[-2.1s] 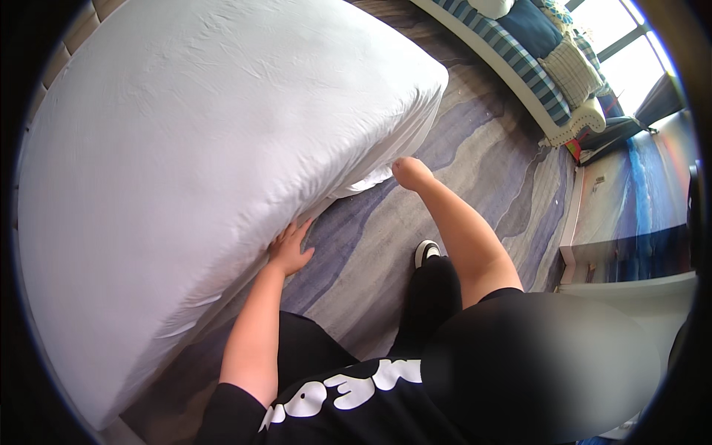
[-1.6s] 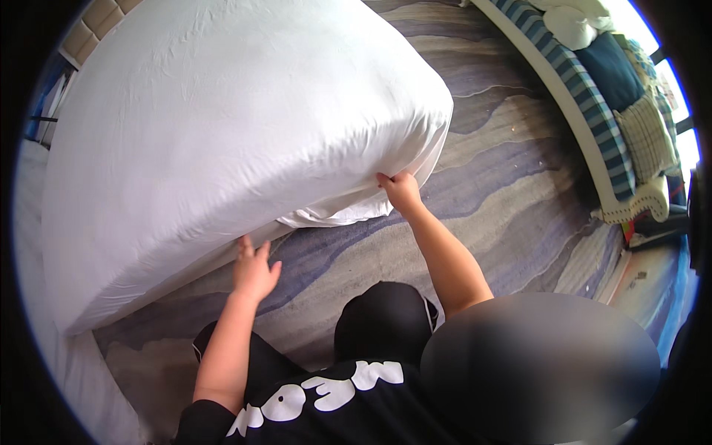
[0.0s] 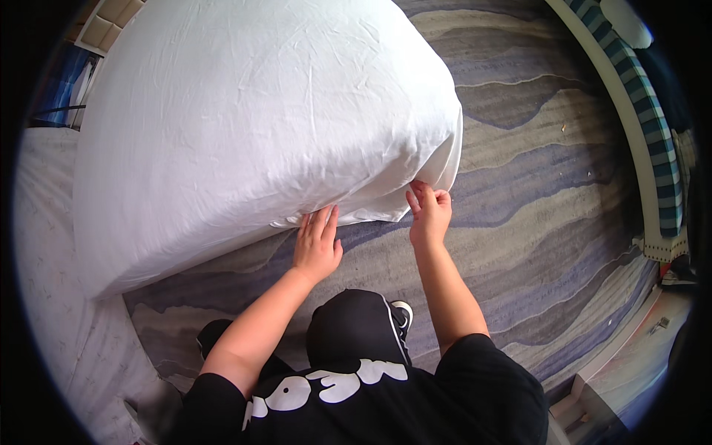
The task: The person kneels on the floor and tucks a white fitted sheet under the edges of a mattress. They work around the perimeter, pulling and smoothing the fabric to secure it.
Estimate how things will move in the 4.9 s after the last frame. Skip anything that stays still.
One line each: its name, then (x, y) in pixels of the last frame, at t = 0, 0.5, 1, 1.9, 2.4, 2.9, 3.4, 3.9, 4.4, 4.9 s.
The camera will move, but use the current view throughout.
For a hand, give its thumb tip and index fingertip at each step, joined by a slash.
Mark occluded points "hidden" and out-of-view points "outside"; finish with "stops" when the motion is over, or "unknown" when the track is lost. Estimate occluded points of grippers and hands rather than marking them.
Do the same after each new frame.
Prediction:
white bed sheet: (265, 131) (268, 127) (270, 125) (266, 128) (264, 123) (263, 117) (258, 116) (260, 118) (260, 114) (264, 106)
left hand: (336, 241)/(335, 208) (334, 243)/(332, 209) (321, 245)/(310, 212) (324, 203)/(318, 209) (320, 210)/(315, 207) (332, 218)/(319, 197) (331, 221)/(318, 200) (327, 217)/(319, 197) (312, 228)/(313, 207) (361, 225)/(366, 196)
right hand: (425, 184)/(429, 191) (346, 227)/(339, 204) (335, 218)/(334, 197) (355, 204)/(352, 206) (380, 196)/(372, 163) (383, 172)/(369, 153) (395, 175)/(399, 172) (418, 160)/(422, 164) (437, 151)/(436, 145) (432, 133)/(434, 132)

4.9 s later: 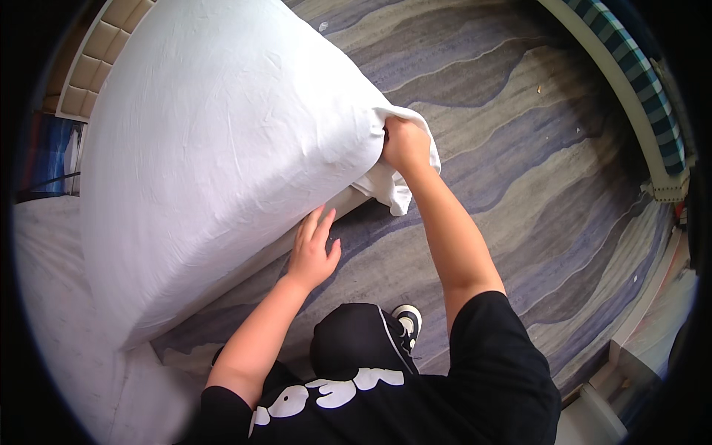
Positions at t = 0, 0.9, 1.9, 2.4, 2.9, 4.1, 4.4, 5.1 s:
white bed sheet: (222, 150) (222, 137) (225, 131) (192, 137) (194, 166) (205, 174) stops
left hand: (335, 241)/(333, 212) (342, 228)/(333, 202) (326, 199)/(337, 189) (314, 208)/(317, 199) (275, 251)/(288, 238) (258, 233)/(273, 214) (259, 237)/(275, 220) (256, 226)/(274, 205)
right hand: (387, 134)/(390, 132) (396, 193)/(395, 174) (398, 199)/(398, 177) (378, 152)/(387, 138) (382, 171)/(394, 144) (328, 171)/(298, 165) (333, 164)/(303, 154) (332, 176)/(303, 166)

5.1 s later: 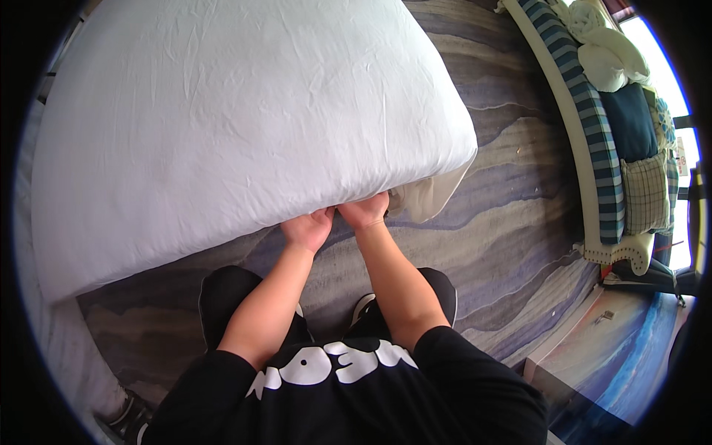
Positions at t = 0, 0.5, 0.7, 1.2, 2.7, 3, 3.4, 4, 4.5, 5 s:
white bed sheet: (245, 125) (236, 123) (228, 119) (228, 102) (312, 74) (319, 74) (322, 68) (311, 75) (281, 99) (276, 116)
left hand: (287, 194)/(310, 179) (301, 206)/(315, 200) (319, 208)/(327, 202) (323, 186)/(327, 182) (392, 189)/(387, 178) (404, 189)/(400, 170) (411, 191)/(410, 167) (408, 193)/(404, 164) (374, 211)/(370, 199) (361, 212)/(349, 191)
right hand: (381, 173)/(356, 154) (392, 169)/(361, 147) (392, 166)/(360, 144) (406, 212)/(414, 211) (416, 168)/(421, 142) (415, 175)/(428, 149) (399, 164)/(414, 142) (377, 150)/(368, 142) (366, 139)/(348, 133) (370, 146)/(351, 141)

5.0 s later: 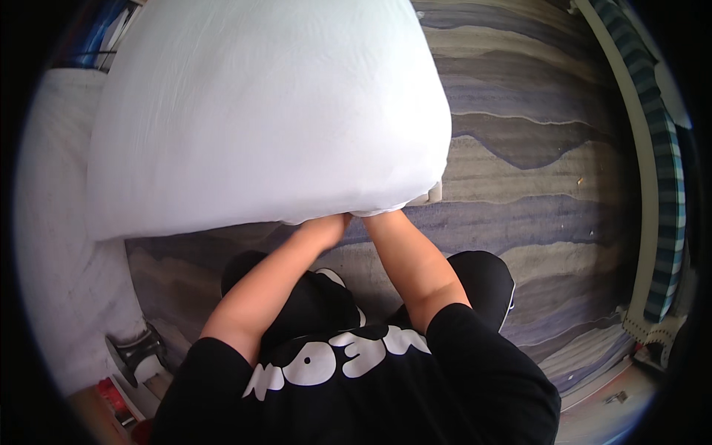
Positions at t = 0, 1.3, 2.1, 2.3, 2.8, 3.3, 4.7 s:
left hand: (351, 222)/(346, 197) (276, 169)/(295, 147) (338, 209)/(344, 194) (351, 214)/(348, 191) (345, 194)/(342, 183) (333, 178)/(351, 167) (288, 185)/(312, 163)
right hand: (372, 152)/(358, 144) (374, 147)/(356, 141) (372, 142)/(352, 137) (381, 141)/(361, 135) (399, 153)/(376, 149) (439, 192)/(433, 168) (423, 157)/(390, 148)

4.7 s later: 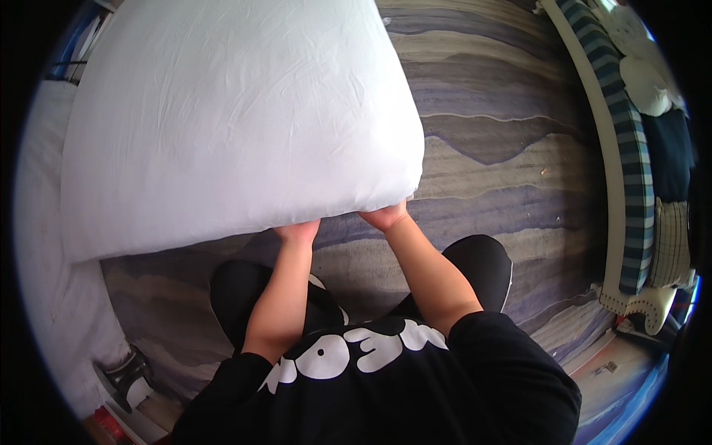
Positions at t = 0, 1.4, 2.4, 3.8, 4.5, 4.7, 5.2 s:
white bed sheet: (245, 125) (220, 81) (220, 81) (220, 81) (301, 47) (294, 53) (291, 59)
left hand: (268, 195)/(289, 172) (367, 297)/(368, 299) (516, 215)/(516, 226) (549, 72)/(544, 73) (420, 118)/(410, 119) (388, 145)/(382, 141) (385, 156)/(372, 146)
right hand: (394, 161)/(362, 154) (437, 220)/(423, 216) (604, 143)/(592, 140) (479, 21)/(473, 30) (392, 64)/(387, 79) (376, 82)/(372, 90) (388, 97)/(365, 102)

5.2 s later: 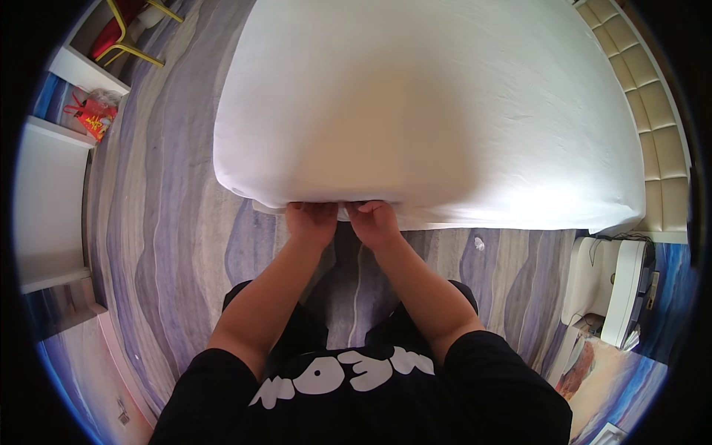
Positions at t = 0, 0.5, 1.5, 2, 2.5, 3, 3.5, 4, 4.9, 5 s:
white bed sheet: (423, 117) (415, 112) (419, 116) (424, 119) (427, 121) (435, 120) (435, 120) (439, 120) stops
left hand: (301, 191)/(314, 182) (296, 179)/(311, 170) (279, 173)/(281, 170) (285, 180)/(289, 175) (342, 196)/(349, 183) (351, 198)/(351, 184) (348, 203)/(349, 183) (348, 205)/(352, 191) (380, 214)/(382, 201) (384, 206)/(384, 195)
right hand: (363, 209)/(363, 184) (362, 205)/(362, 176) (366, 202)/(363, 172) (363, 201)/(360, 172) (362, 198)/(358, 177) (405, 222)/(403, 220) (418, 204)/(419, 190) (424, 196)/(418, 172) (459, 185)/(452, 168) (461, 184)/(450, 167)

